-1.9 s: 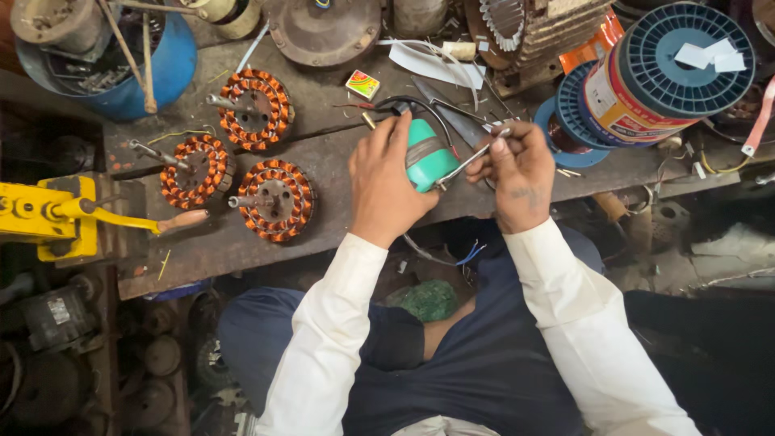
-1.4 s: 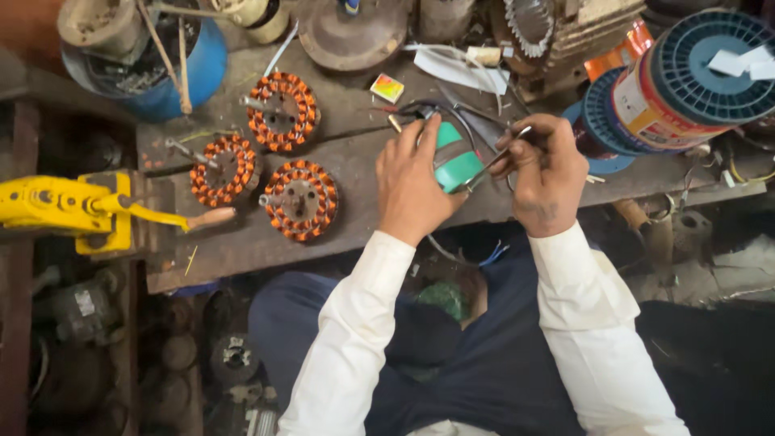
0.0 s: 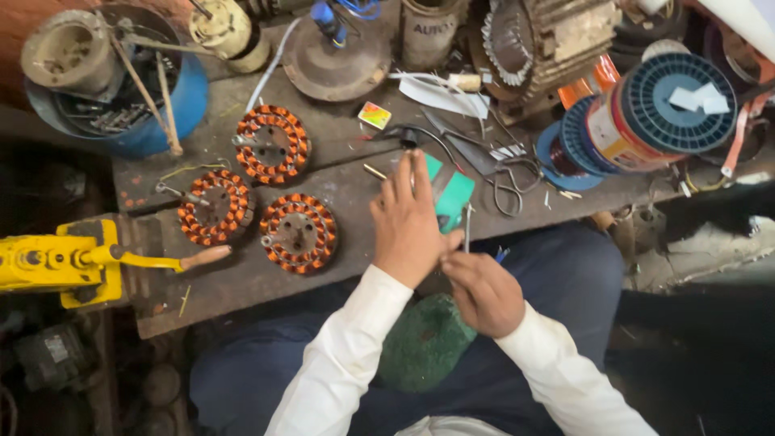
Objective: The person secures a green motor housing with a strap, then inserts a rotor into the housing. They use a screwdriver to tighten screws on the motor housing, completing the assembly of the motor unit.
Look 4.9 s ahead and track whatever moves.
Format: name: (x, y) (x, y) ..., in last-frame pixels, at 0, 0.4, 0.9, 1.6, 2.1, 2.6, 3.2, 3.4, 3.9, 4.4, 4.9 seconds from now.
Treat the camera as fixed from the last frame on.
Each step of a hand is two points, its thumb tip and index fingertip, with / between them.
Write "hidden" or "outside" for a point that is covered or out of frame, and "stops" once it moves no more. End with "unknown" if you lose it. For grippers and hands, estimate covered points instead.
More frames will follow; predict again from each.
green motor housing with copper-wound stator: (449, 196) (444, 198) (439, 203) (439, 205) (443, 214) (444, 210) (437, 218) stops
green motor end cover: (429, 172) (420, 180) (413, 188) (414, 189) (412, 194) (413, 195) (411, 202) stops
small silver wrench: (467, 230) (485, 228) (470, 222) (467, 222) (491, 211) (470, 202) stops
left hand: (459, 233)/(417, 150) (462, 221)/(407, 159) (455, 230)/(403, 166) (454, 236)/(411, 167) (462, 221)/(467, 203) (463, 221)/(462, 216) (423, 211)/(398, 174) (424, 207)/(399, 171) (427, 208)/(397, 173) (422, 209)/(396, 176) (406, 169)/(392, 189)
right hand: (458, 274)/(449, 263) (496, 254)/(510, 224) (474, 254)/(486, 214) (470, 249)/(479, 231) (491, 224)/(500, 215) (475, 214)/(477, 196) (496, 217)/(491, 208) (490, 211)/(488, 203) (475, 227)/(469, 194) (464, 228)/(464, 197) (466, 226)/(469, 217)

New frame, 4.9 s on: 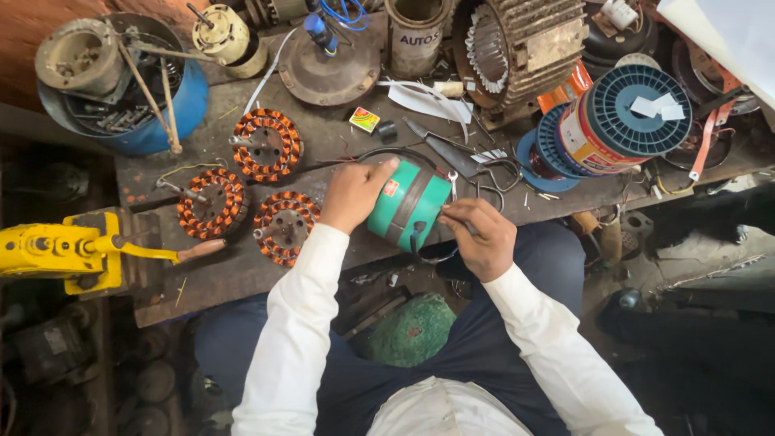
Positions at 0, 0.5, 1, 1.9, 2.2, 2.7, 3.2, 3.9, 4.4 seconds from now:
long thin metal bolt: hidden hidden hidden hidden hidden hidden hidden (402, 203) (422, 222)
left hand: (390, 166)/(377, 184) (394, 172)/(384, 178) (388, 174)/(380, 177) (389, 175)/(375, 186) (384, 174)/(380, 174) (387, 168)/(376, 184) (378, 168)/(372, 173) (350, 183)/(355, 183) (376, 204)/(373, 200)
right hand: (446, 220)/(449, 211) (444, 224)/(447, 215) (442, 224)/(446, 215) (445, 220)/(451, 211) (443, 224)/(448, 215) (443, 224)/(448, 215) (445, 225)/(453, 217) (444, 228)/(447, 214) (453, 239)/(456, 229)

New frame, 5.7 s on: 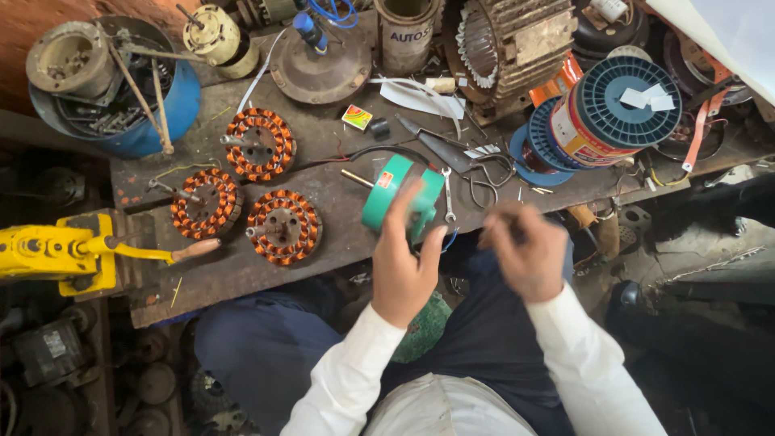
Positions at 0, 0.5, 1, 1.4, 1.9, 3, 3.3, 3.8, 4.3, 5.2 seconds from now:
green motor housing with copper-wound stator: (413, 202) (414, 215) (398, 182) (400, 187) (398, 181) (405, 185) (397, 182) (380, 160) (381, 162) (366, 153)
green motor end cover: (385, 191) (419, 189) (423, 199) (416, 207) (420, 217) (443, 242) (466, 264) (472, 259) (479, 249) (468, 267)
metal rotor with shaft: hidden hidden hidden hidden hidden (426, 231) (451, 253) (457, 245) (467, 239) (452, 257)
left hand: (440, 231)/(415, 193) (389, 239)/(411, 188) (427, 190)/(409, 160) (425, 166)/(420, 145) (419, 168)/(418, 141) (414, 164)/(410, 141) (400, 148)/(396, 131) (369, 105)/(363, 108) (364, 110)/(359, 111) (347, 97)/(349, 119)
right hand: (492, 219)/(493, 213) (499, 182)/(518, 177) (435, 229)/(447, 209) (420, 229)/(434, 231) (434, 233)/(437, 248) (458, 256)/(453, 262) (485, 278)/(469, 275) (491, 275)/(475, 283) (496, 262)/(482, 270) (483, 277)/(470, 259)

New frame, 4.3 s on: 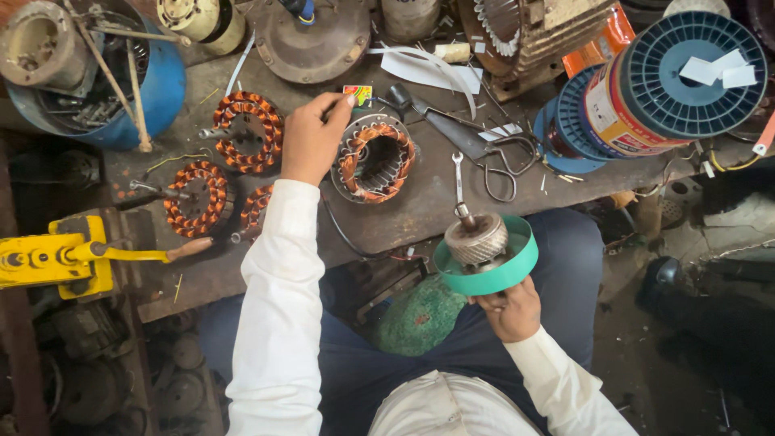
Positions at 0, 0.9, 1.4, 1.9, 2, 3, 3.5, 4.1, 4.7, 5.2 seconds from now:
green motor housing with copper-wound stator: (373, 157) (358, 143) (351, 138) stops
green motor end cover: (487, 258) (475, 273) (472, 278) (431, 342) (439, 356) (461, 406) (451, 376) (459, 384) (454, 377) (479, 324)
metal rotor with shaft: (476, 240) (460, 256) (455, 262) (390, 343) (391, 347) (412, 422) (412, 412) (411, 401) (422, 394) (460, 355)
left hand: (347, 98)/(345, 98) (329, 82)/(338, 103) (408, 263)/(391, 201) (424, 373)/(412, 301) (428, 376)/(418, 306) outside/(431, 343) (449, 410)/(447, 335) (455, 423)/(417, 362) (446, 423)/(410, 363) (369, 336)/(424, 337)
right hand: (508, 268)/(491, 276) (494, 280)/(480, 258) (496, 279)/(486, 245) (496, 404)/(476, 288) outside/(465, 296) outside/(495, 340) outside/(474, 322) outside/(473, 315) outside/(472, 299) (560, 379)/(476, 279)

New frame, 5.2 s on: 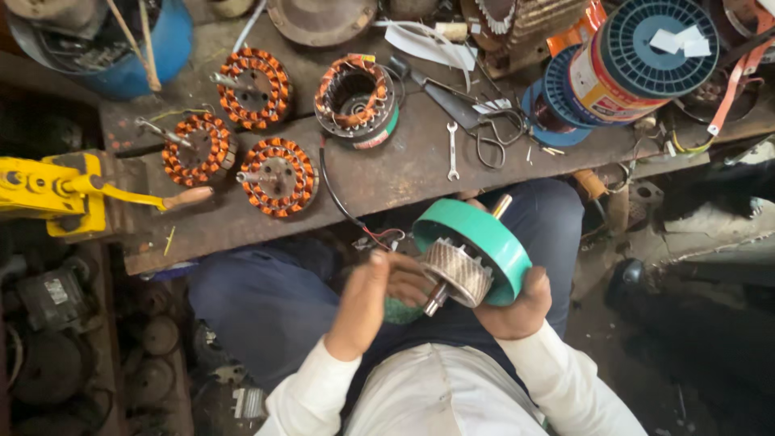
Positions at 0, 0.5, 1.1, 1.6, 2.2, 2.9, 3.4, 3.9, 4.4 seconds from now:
green motor end cover: (475, 245) (480, 271) (413, 297) (405, 301) (397, 301) (399, 306) (390, 290) (409, 286) (404, 299)
metal rotor with shaft: (457, 272) (460, 302) hidden hidden (376, 288) (370, 293) (352, 288) (365, 290) (364, 298)
left hand: (376, 254)/(422, 270) (387, 269)/(411, 214) (372, 273)/(404, 263) (386, 279)/(387, 265) (376, 281)/(378, 267) (365, 289)/(359, 273) (363, 292)/(334, 273) (386, 312)/(337, 256) (375, 309)/(332, 259)
right hand: (544, 274)/(472, 216) (565, 308)/(471, 223) (487, 259)/(440, 248) (440, 264)/(410, 259) (421, 255)/(395, 260) (433, 266)/(403, 257) (410, 323)/(397, 247) (424, 312)/(411, 246) (413, 352)/(417, 254)

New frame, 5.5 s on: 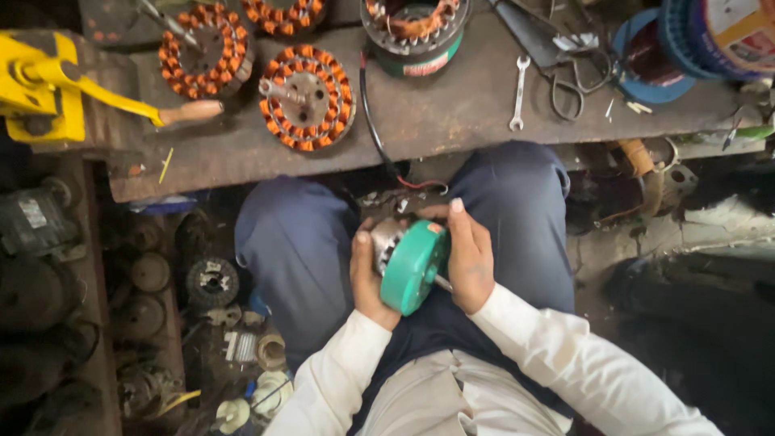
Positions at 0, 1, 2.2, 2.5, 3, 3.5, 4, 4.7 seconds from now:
green motor end cover: (415, 266) (411, 265) (413, 262) (419, 259) (430, 257) (430, 256) (432, 251) (484, 137)
metal rotor with shaft: (386, 245) (373, 232) (357, 231) (360, 233) (371, 234) (371, 223) (369, 216) (398, 87)
left hand: (360, 235)/(376, 218) (358, 232)/(382, 218) (332, 246)/(351, 212) (349, 252)/(348, 210) (413, 250)/(355, 219) (398, 240)/(356, 205) (406, 242)/(358, 200) (457, 124)/(377, 60)
right hand: (458, 204)/(422, 212) (478, 203)/(424, 214) (464, 213)/(421, 200) (475, 222)/(421, 205) (478, 228)/(435, 204) (475, 230)/(439, 210) (480, 230)/(441, 208) (498, 123)/(501, 56)

